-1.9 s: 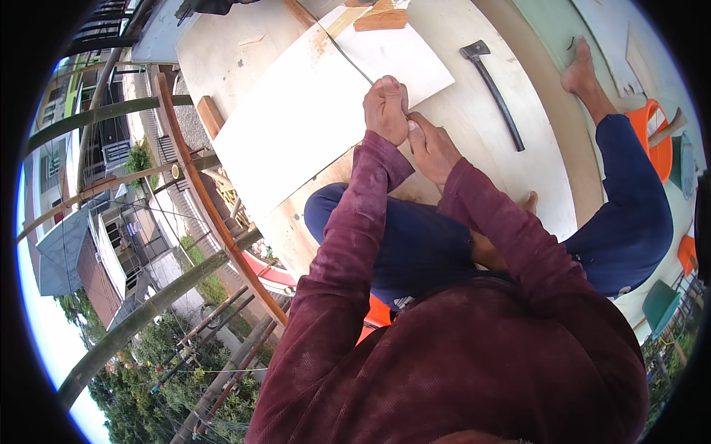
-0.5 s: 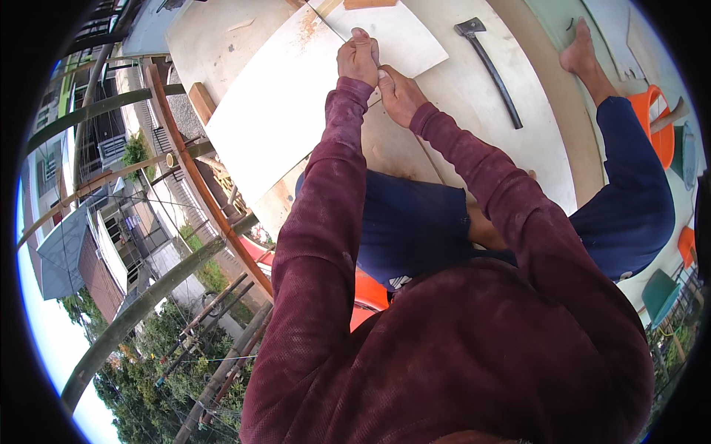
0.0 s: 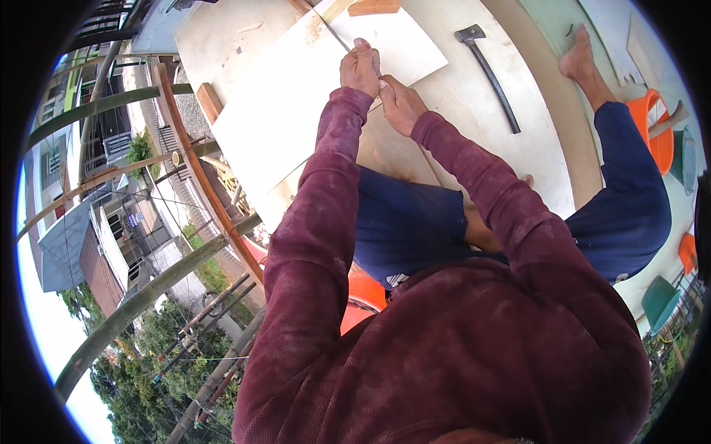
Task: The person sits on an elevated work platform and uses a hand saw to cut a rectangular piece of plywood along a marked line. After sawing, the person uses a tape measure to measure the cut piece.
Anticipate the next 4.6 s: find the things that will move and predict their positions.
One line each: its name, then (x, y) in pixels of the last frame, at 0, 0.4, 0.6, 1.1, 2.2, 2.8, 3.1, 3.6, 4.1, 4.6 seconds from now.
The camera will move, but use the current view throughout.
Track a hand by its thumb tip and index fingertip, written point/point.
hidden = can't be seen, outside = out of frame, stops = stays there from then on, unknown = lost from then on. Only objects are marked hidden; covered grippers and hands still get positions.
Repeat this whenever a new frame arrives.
hand saw with yellow and black handle: (349, 50) (344, 47) (379, 100) (376, 93) (350, 60) (377, 107) (358, 69) (374, 98) (383, 112) (373, 99)
left hand: (364, 40)/(375, 77) (360, 39)/(370, 76) (399, 88)/(402, 116) (403, 92)/(403, 117) (365, 49)/(376, 83) (393, 101)/(406, 132) (380, 57)/(390, 93) (399, 93)/(403, 123) (406, 104)/(409, 129) (399, 91)/(405, 121)
right hand: (382, 87)/(378, 89) (379, 85)/(377, 91) (414, 132)/(408, 136) (414, 137)/(408, 134) (385, 94)/(385, 107) (414, 146)/(410, 151) (397, 100)/(393, 111) (412, 142)/(405, 141) (427, 160)/(414, 151) (413, 143)/(404, 141)

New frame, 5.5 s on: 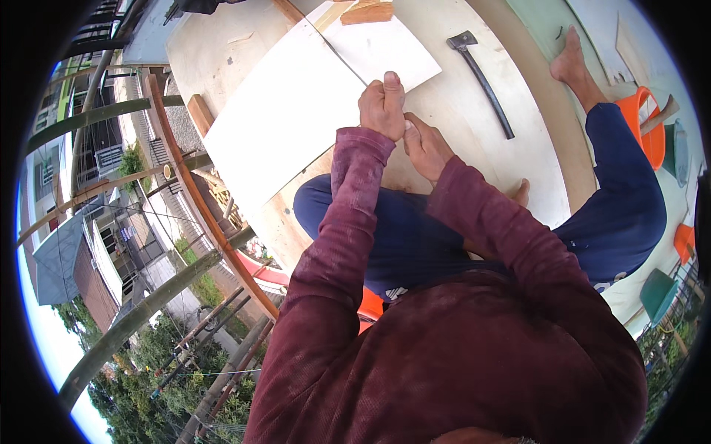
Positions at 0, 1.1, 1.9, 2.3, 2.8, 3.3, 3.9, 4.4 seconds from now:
hand saw with yellow and black handle: (366, 84) (374, 97) (365, 73) (357, 74) (363, 83) (377, 107) (359, 74) (359, 65)
left hand: (390, 71)/(397, 107) (405, 91)/(401, 129) (385, 60)/(391, 96) (371, 70)/(379, 98) (400, 95)/(397, 115) (416, 122)/(413, 145) (387, 80)/(390, 105) (390, 67)/(389, 93)
right hand: (404, 124)/(398, 127) (410, 143)/(403, 142) (397, 110)/(394, 122) (383, 116)/(381, 113) (406, 123)/(402, 136) (426, 159)/(418, 167) (397, 115)/(392, 113) (394, 102)/(393, 111)

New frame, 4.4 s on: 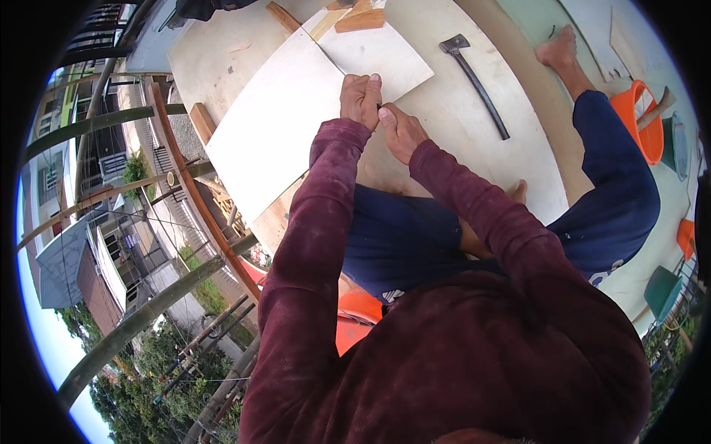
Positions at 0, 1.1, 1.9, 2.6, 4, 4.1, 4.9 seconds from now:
hand saw with yellow and black handle: (344, 74) (372, 120) (378, 131) (347, 80) (383, 135) (376, 124) (381, 128)
left hand: (375, 74)/(376, 100) (403, 124)/(403, 148) (418, 139)/(417, 160) (380, 83)/(379, 104) (409, 120)/(403, 139) (409, 120)/(404, 139) (417, 128)/(411, 149)
right hand: (381, 108)/(381, 117) (410, 163)/(404, 160) (421, 167)/(417, 173) (383, 116)/(385, 123) (415, 164)/(408, 164) (413, 161)/(405, 161) (419, 169)/(414, 167)

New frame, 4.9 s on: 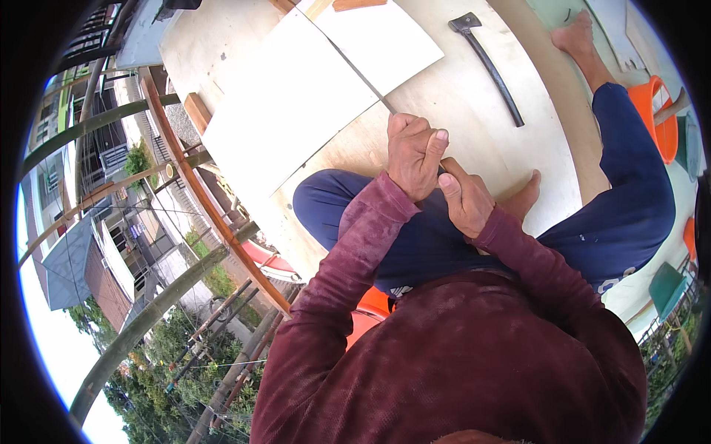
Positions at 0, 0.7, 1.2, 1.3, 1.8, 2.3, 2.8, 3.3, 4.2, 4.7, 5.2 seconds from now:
hand saw with yellow and black handle: (393, 111) (356, 56) (366, 88) (391, 107) (368, 85) (353, 63) (374, 78) (379, 85) (393, 95) (383, 93) (381, 83)
left hand: (433, 113)/(425, 136) (401, 70)/(392, 93) (418, 100)/(410, 120) (430, 116)/(422, 134) (415, 90)/(407, 109) (405, 73)/(392, 94) (315, 130)/(319, 124) (313, 280)/(314, 273) (321, 220)/(300, 204) (323, 226)/(299, 209) (321, 214)/(299, 198)
right hand: (434, 158)/(428, 155) (400, 107)/(399, 112) (415, 137)/(411, 138) (432, 158)/(424, 155) (416, 130)/(411, 132) (404, 112)/(399, 112) (402, 123)/(403, 99) (412, 117)/(410, 106) (429, 129)/(424, 123) (419, 125)/(418, 129) (415, 102)/(414, 107)

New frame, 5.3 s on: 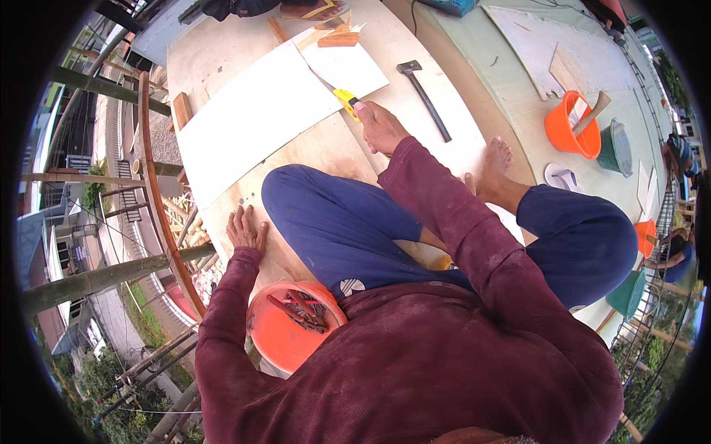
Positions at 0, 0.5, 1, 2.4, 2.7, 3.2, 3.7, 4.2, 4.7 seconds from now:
hand saw with yellow and black handle: (337, 92) (320, 83) (328, 80) (336, 97) (331, 82) (335, 95) (344, 117) (347, 121) (330, 97)
left hand: (264, 223)/(249, 206) (356, 90)/(355, 86) (357, 99)/(359, 110) (366, 119)/(363, 128) (358, 102)/(356, 109) (364, 117)/(362, 126) (371, 135)/(367, 143) (373, 136)/(372, 144) (364, 113)/(360, 122)
right hand: (359, 104)/(357, 116) (358, 101)/(356, 113) (360, 115)/(360, 120) (365, 138)/(364, 142) (358, 121)/(358, 126) (364, 138)/(363, 140) (371, 155)/(368, 153) (374, 156)/(369, 154) (362, 132)/(361, 136)

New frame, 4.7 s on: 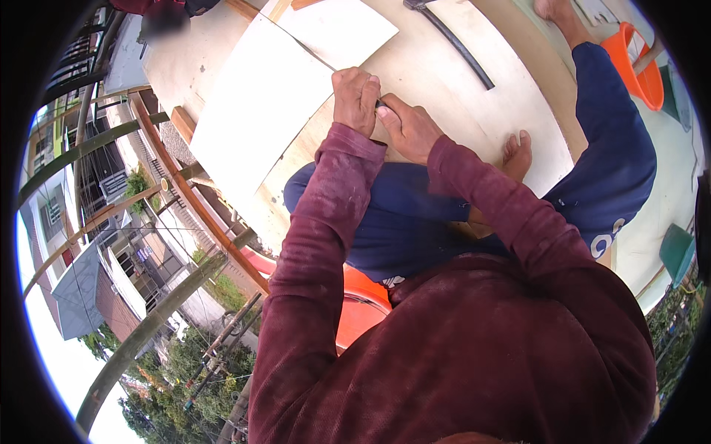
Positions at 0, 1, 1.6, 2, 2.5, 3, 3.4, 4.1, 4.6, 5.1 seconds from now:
hand saw with yellow and black handle: (334, 71) (342, 59) (379, 108) (389, 118) (371, 102) (352, 71) (356, 94) (391, 121) (379, 110) (353, 83)
left hand: (383, 80)/(382, 90) (381, 76)/(381, 87) (418, 120)/(416, 131) (425, 128)/(422, 136) (414, 109)/(413, 119) (402, 93)/(402, 101) (414, 104)/(412, 113) (435, 135)/(432, 143) (421, 124)/(418, 133) (406, 103)/(403, 114)
right hand: (385, 108)/(386, 107) (388, 103)/(388, 105) (423, 154)/(418, 146) (434, 163)/(425, 152) (421, 143)/(416, 137) (410, 120)/(408, 120) (417, 136)/(413, 133) (440, 169)/(433, 160) (427, 157)/(424, 152) (413, 136)/(412, 135)

